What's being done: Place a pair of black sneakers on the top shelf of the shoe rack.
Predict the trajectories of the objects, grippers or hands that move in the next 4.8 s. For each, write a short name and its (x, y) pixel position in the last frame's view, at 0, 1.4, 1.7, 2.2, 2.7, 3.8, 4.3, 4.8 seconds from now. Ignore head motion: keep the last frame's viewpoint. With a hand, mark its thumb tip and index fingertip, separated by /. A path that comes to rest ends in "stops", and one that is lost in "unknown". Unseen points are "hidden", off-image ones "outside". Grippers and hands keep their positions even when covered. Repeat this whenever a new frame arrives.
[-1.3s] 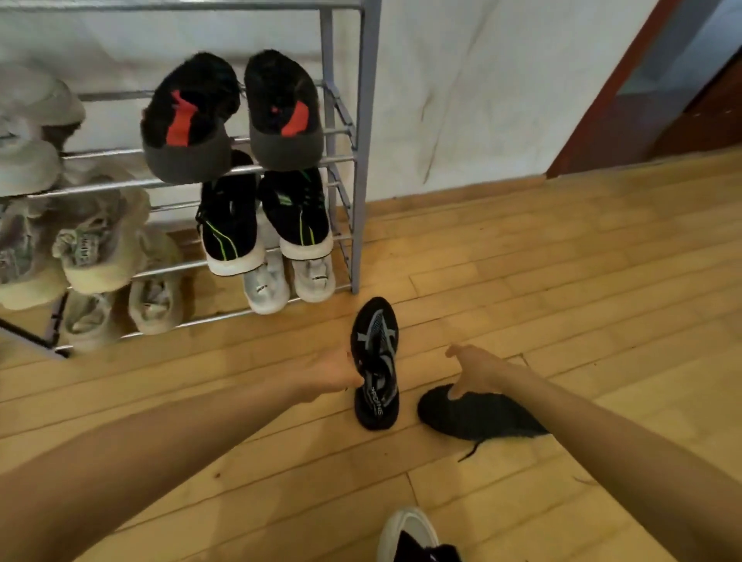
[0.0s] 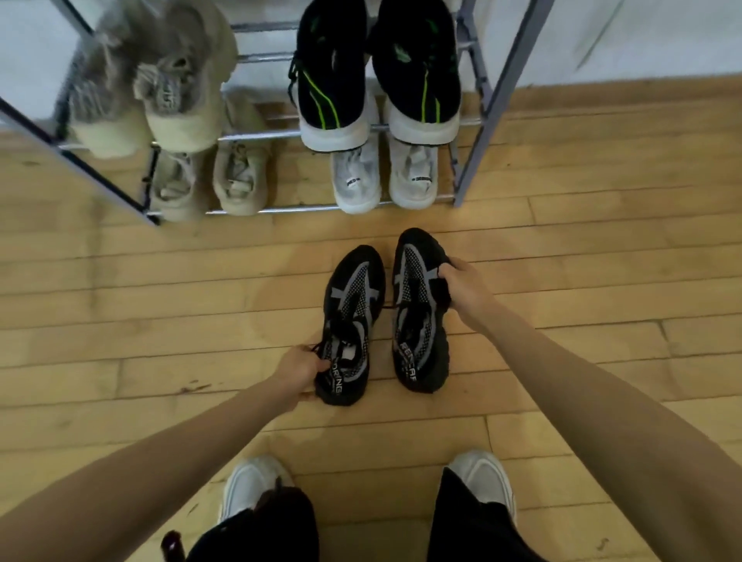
black sneaker with gray mesh: (349, 324) (368, 324) (370, 306) (379, 141) hidden outside hidden outside
black sneaker with gray mesh: (420, 311) (428, 311) (440, 309) (578, 184) hidden hidden hidden hidden
left hand: (326, 363)/(326, 355) (369, 381)/(374, 371) (360, 366)/(362, 342) (338, 290)/(338, 223) unknown
right hand: (439, 268)/(429, 267) (437, 357)/(446, 339) (456, 347)/(463, 319) (601, 268)/(606, 200) unknown

